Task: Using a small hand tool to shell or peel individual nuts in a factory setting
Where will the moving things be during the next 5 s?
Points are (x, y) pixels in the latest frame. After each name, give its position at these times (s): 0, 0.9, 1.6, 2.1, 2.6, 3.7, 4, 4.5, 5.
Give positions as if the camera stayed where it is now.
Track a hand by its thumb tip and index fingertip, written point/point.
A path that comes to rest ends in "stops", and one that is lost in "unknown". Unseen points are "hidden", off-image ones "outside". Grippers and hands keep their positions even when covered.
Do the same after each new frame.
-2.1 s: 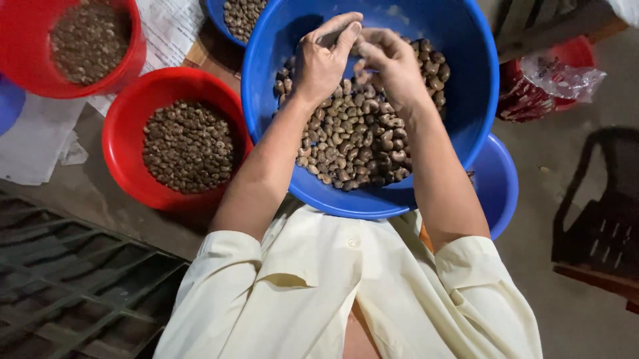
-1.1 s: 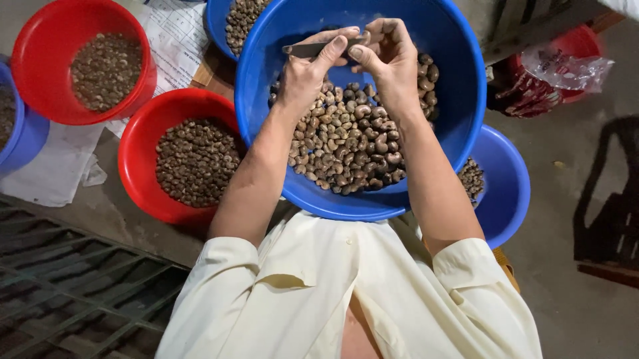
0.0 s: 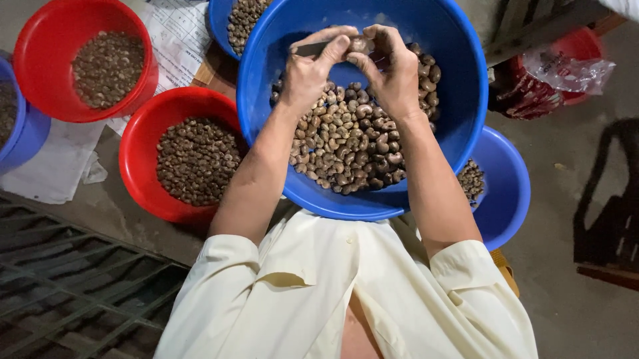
left hand: (346, 45)/(352, 33) (349, 44)/(355, 30) (339, 41)/(342, 29) (337, 42)/(341, 48) (341, 40)/(344, 40) (351, 47)/(359, 36) (351, 46)/(357, 37) (354, 55)/(362, 46) (354, 54)/(361, 46)
right hand: (347, 57)/(366, 32) (372, 38)/(360, 32) (398, 36)/(389, 25) (485, 177)/(483, 178) (450, 90)/(449, 73) (365, 51)/(364, 31) (356, 60)/(362, 35) (364, 57)/(366, 34) (361, 61)/(365, 36)

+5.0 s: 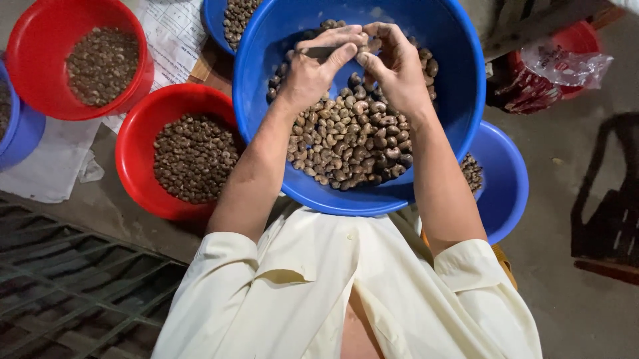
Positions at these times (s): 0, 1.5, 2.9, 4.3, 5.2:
brown cashew nut: hidden hidden hidden (366, 36) (367, 49)
left hand: (354, 47)/(362, 39) (355, 48)/(363, 38) (349, 45)/(351, 34) (353, 38)/(360, 25) (360, 50)/(367, 40)
right hand: (362, 55)/(365, 29) (359, 53)/(367, 30) (508, 142)/(520, 136) (376, 46)/(376, 24) (363, 58)/(373, 20)

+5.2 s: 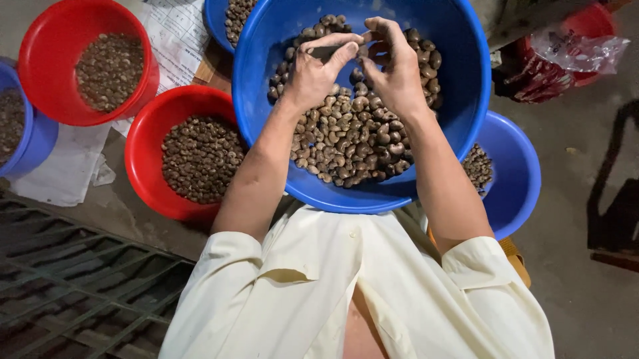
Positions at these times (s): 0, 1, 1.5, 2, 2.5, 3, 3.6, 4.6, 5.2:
small dark metal knife: (327, 51) (331, 51) (330, 52) (337, 54) (319, 53) (314, 49) (306, 46) (326, 54) (319, 50)
brown cashew nut: hidden hidden hidden hidden (350, 53) (354, 51) (354, 44) (364, 54) (368, 49)
left hand: (356, 52)/(363, 42) (346, 47)/(350, 42) (346, 49)/(347, 36) (353, 50)/(355, 37) (344, 47)/(349, 35) (342, 45)/(351, 36) (338, 40)/(347, 30) (353, 54)/(360, 44) (346, 47)/(352, 37)
right hand: (360, 60)/(368, 22) (483, 168)/(495, 166) (406, 95)/(402, 74) (361, 98)/(359, 96) (359, 49)/(349, 43) (361, 52)/(357, 37) (356, 59)/(361, 36) (355, 69)/(363, 43) (361, 65)/(373, 43)

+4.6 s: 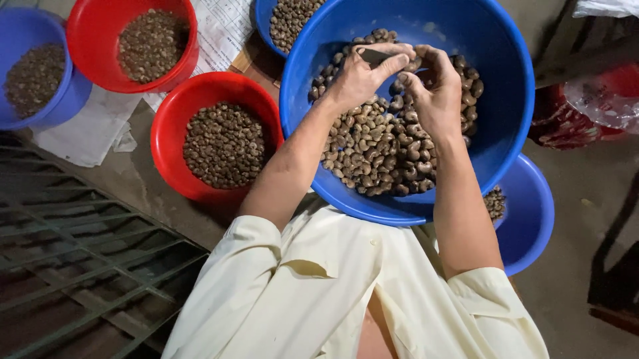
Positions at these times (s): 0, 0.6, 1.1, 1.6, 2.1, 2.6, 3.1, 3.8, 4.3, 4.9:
small dark metal knife: (376, 57) (370, 52) (370, 54) (367, 63) (378, 70) (383, 68) (375, 64) (375, 62) (375, 63) (371, 56)
left hand: (404, 61)/(411, 53) (398, 53)/(405, 44) (390, 53)/(394, 49) (384, 66)/(388, 58) (388, 71)/(396, 66) (394, 69)/(400, 60) (388, 63)/(392, 51) (402, 65)/(409, 59) (405, 68)/(412, 61) (405, 60)/(411, 48)
right hand: (401, 76)/(415, 52) (409, 73)/(426, 53) (504, 183)/(525, 177) (534, 319)/(506, 311) outside (432, 235)/(443, 228) (393, 113)/(394, 102) (406, 76)/(407, 56) (407, 75)/(411, 53) (414, 73)/(415, 55)

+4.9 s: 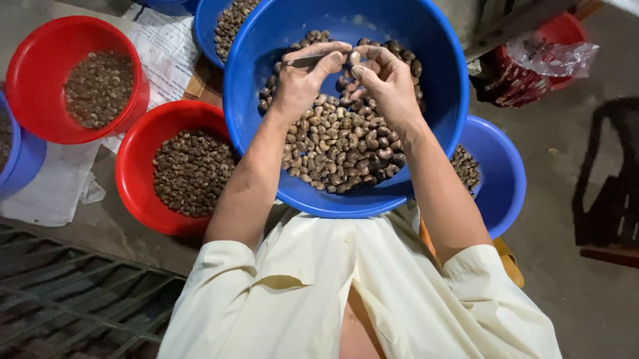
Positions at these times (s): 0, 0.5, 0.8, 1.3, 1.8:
right hand: (357, 69)/(355, 51) (349, 73)/(353, 55) (357, 70)/(359, 48) (359, 66)/(356, 51) (501, 117)/(505, 111)

